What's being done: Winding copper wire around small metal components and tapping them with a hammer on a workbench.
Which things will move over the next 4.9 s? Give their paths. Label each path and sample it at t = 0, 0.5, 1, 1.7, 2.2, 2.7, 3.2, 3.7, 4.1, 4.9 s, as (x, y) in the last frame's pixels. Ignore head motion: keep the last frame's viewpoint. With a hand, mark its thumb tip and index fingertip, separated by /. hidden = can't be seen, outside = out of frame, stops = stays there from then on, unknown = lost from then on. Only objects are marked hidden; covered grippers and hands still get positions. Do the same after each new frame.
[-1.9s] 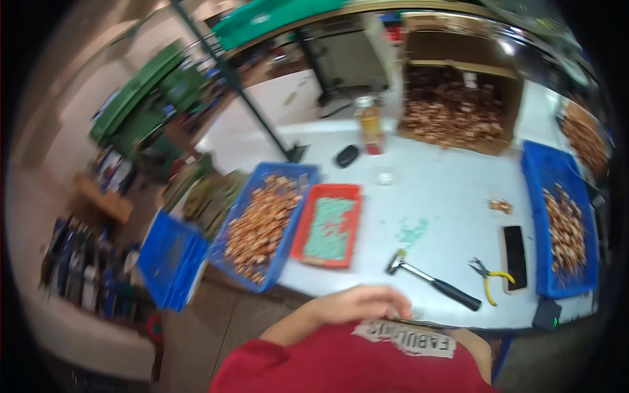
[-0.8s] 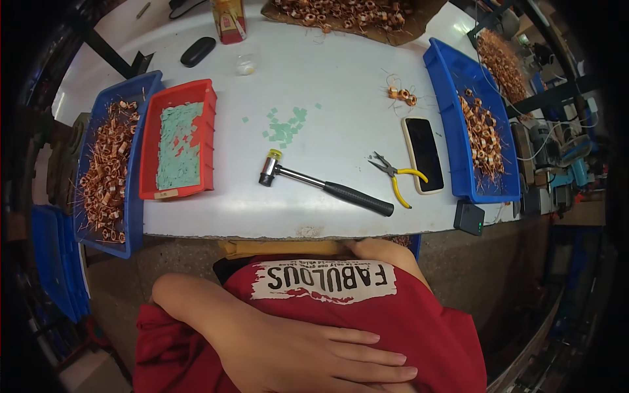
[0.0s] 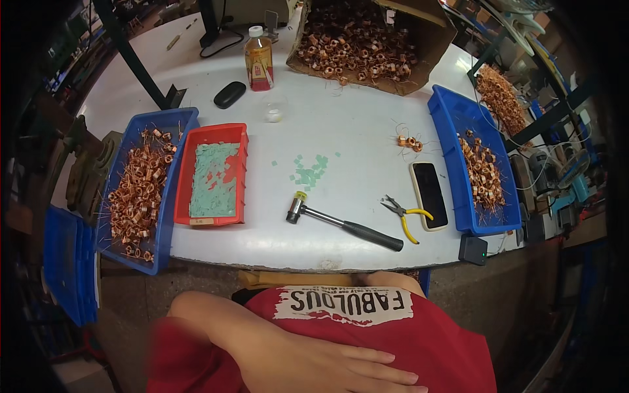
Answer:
copper-wound ring coil: (410, 142) (410, 142) (410, 142) (410, 142) (422, 134) (432, 126) (441, 120) (448, 123) (444, 119) (411, 143)
copper-wound ring coil: (402, 140) (402, 140) (402, 140) (402, 140) hidden hidden hidden (435, 134) (425, 126) (395, 136)
left hand: outside (321, 266)/(345, 260) (325, 275)/(346, 268) (323, 266)/(343, 256) (327, 259)/(341, 253) (324, 243)/(339, 248) (322, 237)/(336, 247) (317, 238)/(335, 242) (311, 238)/(330, 245) (316, 232)/(332, 223)
right hand: (357, 285)/(349, 267) (358, 283)/(352, 263) (355, 287)/(351, 267) (412, 203)/(409, 202) (407, 139)/(407, 141) (412, 139)/(413, 136) (454, 117)/(455, 120) (453, 118)/(459, 118) (443, 114)/(441, 122) (413, 140)/(408, 134)

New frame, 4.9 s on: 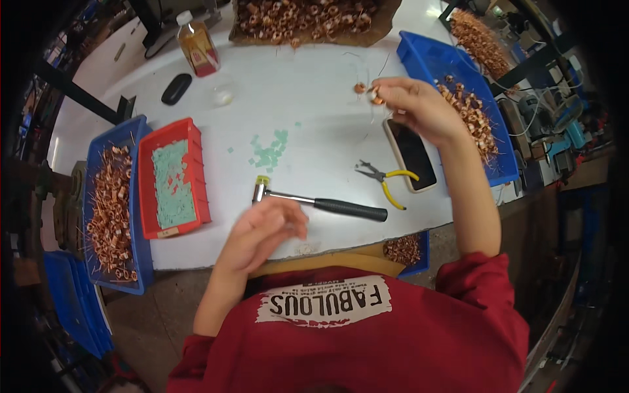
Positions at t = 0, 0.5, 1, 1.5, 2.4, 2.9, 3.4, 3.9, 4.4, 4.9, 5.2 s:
copper-wound ring coil: (377, 95) (327, 210) (334, 226) (321, 223) (289, 211) (293, 213) (290, 222) (292, 212) (312, 231) (308, 231) (296, 218)
left hand: (279, 220)/(298, 204) (321, 215)/(330, 193) (329, 234)/(333, 214) (312, 235)/(321, 210) (273, 213)/(293, 191) (281, 214)/(287, 191) (270, 224)/(286, 202) (295, 212)/(286, 190) (315, 231)/(294, 194) (310, 237)/(297, 206) (302, 224)/(292, 201)
right hand: (380, 92)/(374, 86) (336, 201)/(337, 174) (347, 191)/(349, 191) (342, 266)/(331, 268) (336, 214)/(335, 201) (328, 239)/(319, 236) (326, 249)/(319, 254) (320, 243)/(317, 245) (278, 179)/(277, 206) (310, 176)/(312, 190) (309, 171)/(300, 176)

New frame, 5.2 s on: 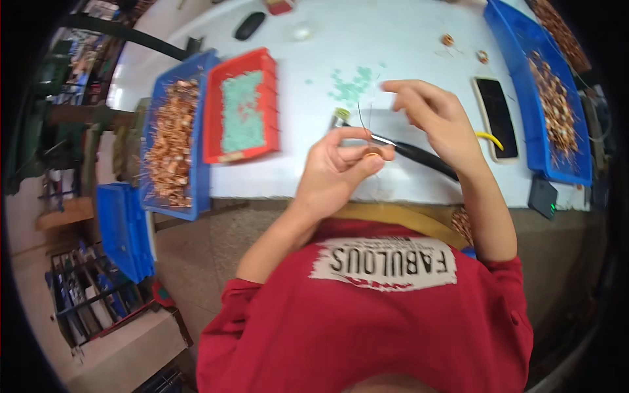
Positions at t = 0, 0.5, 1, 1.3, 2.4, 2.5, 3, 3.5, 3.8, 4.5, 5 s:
copper-wound ring coil: (372, 155) (324, 115) (327, 121) (371, 139) (380, 157) (368, 173) (336, 156) (351, 158) (359, 163) (365, 166) (366, 166)
small green square spacer: hidden hidden hidden hidden hidden hidden hidden (386, 146) (365, 173) stops
left hand: (377, 165)/(370, 140) (320, 114)/(335, 104) (330, 124)/(323, 106) (368, 130)/(344, 91) (380, 163)/(389, 163) (365, 171)/(373, 173) (339, 159)/(353, 162) (344, 168)/(359, 160) (349, 176)/(365, 165) (354, 181)/(371, 169) (354, 185)/(370, 170)
right hand: (393, 107)/(382, 112) (349, 160)/(342, 156) (367, 165)/(366, 162) (411, 121)/(402, 113) (415, 107)/(407, 118) (471, 69)/(465, 68) (389, 67)/(394, 64) (388, 146)/(382, 135) (378, 180)/(370, 173) (370, 194)/(362, 172) (373, 192)/(363, 171)

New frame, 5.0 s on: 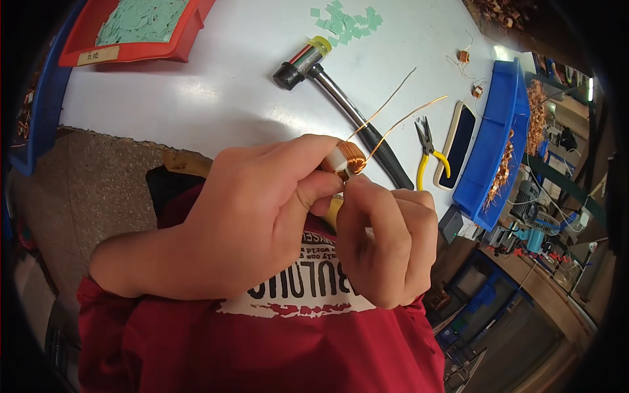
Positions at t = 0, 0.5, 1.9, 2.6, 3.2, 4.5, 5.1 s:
hammer with black grip and yellow face: (358, 122) (358, 122) (475, 194) (357, 171) (365, 172) (408, 147) (363, 164)
copper-wound ring coil: (347, 160) (360, 159) (296, 139) (244, 150) (258, 149) (239, 169) (242, 145)
left hand: (308, 179)/(344, 166) (320, 180)/(346, 160) (286, 160)/(301, 159) (240, 160)/(246, 170) (252, 173)/(261, 162) (231, 192)/(223, 190) (237, 171)/(236, 152)
right hand: (340, 204)/(354, 178) (365, 179)/(359, 174) (473, 205)/(453, 173) (347, 203)/(353, 190) (354, 194)/(362, 185) (397, 163)/(397, 164) (344, 193)/(347, 186)

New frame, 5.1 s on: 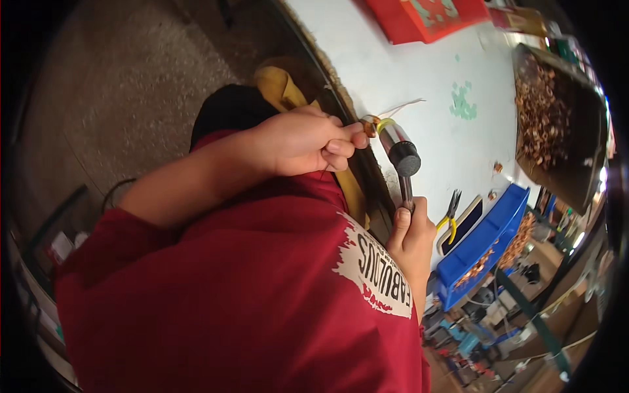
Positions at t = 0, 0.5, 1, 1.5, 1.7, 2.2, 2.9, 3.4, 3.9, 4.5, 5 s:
hammer with black grip and yellow face: (408, 199) (420, 199) (458, 199) (415, 159) stops
copper-wound ring coil: (370, 126) (372, 130) (372, 130) (451, 137) (478, 168) (478, 223) (489, 294) (511, 353) hidden hidden hidden
copper-wound ring coil: (497, 167) (497, 167) (497, 167) (497, 167) (497, 167) (497, 167) (497, 167) (497, 167) (497, 167) (489, 176) (474, 191)
left hand: (346, 140)/(360, 127) (345, 148)/(364, 136) (345, 145)/(356, 138) (427, 144)/(433, 132) (452, 176)/(468, 161) (472, 225)/(474, 212) (459, 209)/(461, 197) (445, 193)/(447, 185) (441, 181)/(444, 174) (433, 168)/(433, 162) (485, 180)/(483, 168)
right hand: (400, 209)/(401, 206) (412, 208)/(416, 207) (442, 211)/(437, 209) (409, 170)/(423, 173) (441, 187)/(457, 184) (473, 228)/(487, 214) (488, 301)/(497, 288) (513, 348)/(514, 350) (519, 237)/(516, 240) (501, 157)/(501, 155) (503, 236)/(510, 222)

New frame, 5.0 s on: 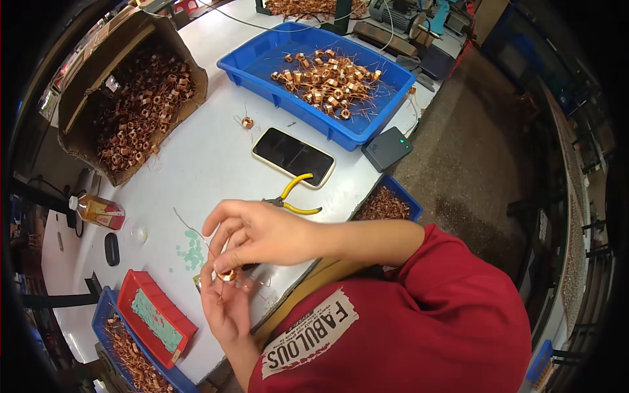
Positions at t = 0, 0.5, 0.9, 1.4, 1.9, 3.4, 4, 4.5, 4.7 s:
copper-wound ring coil: (227, 273) (262, 245) (265, 252) (261, 257) (252, 277) (265, 250) (281, 273) (286, 285) (285, 291)
left hand: (212, 283)/(210, 260) (248, 273)/(247, 242) (262, 273)/(251, 246) (267, 263)/(250, 241) (242, 282)/(245, 259) (247, 264)/(249, 242) (266, 287)/(269, 260) (271, 299)/(272, 273) (265, 305)/(269, 278)
right hand: (225, 268)/(214, 243) (256, 239)/(248, 213) (253, 253)/(248, 227) (261, 249)/(257, 223) (376, 56)/(393, 61) (292, 120)/(296, 114) (269, 250)/(262, 257) (233, 251)/(244, 265) (238, 255)/(245, 271)

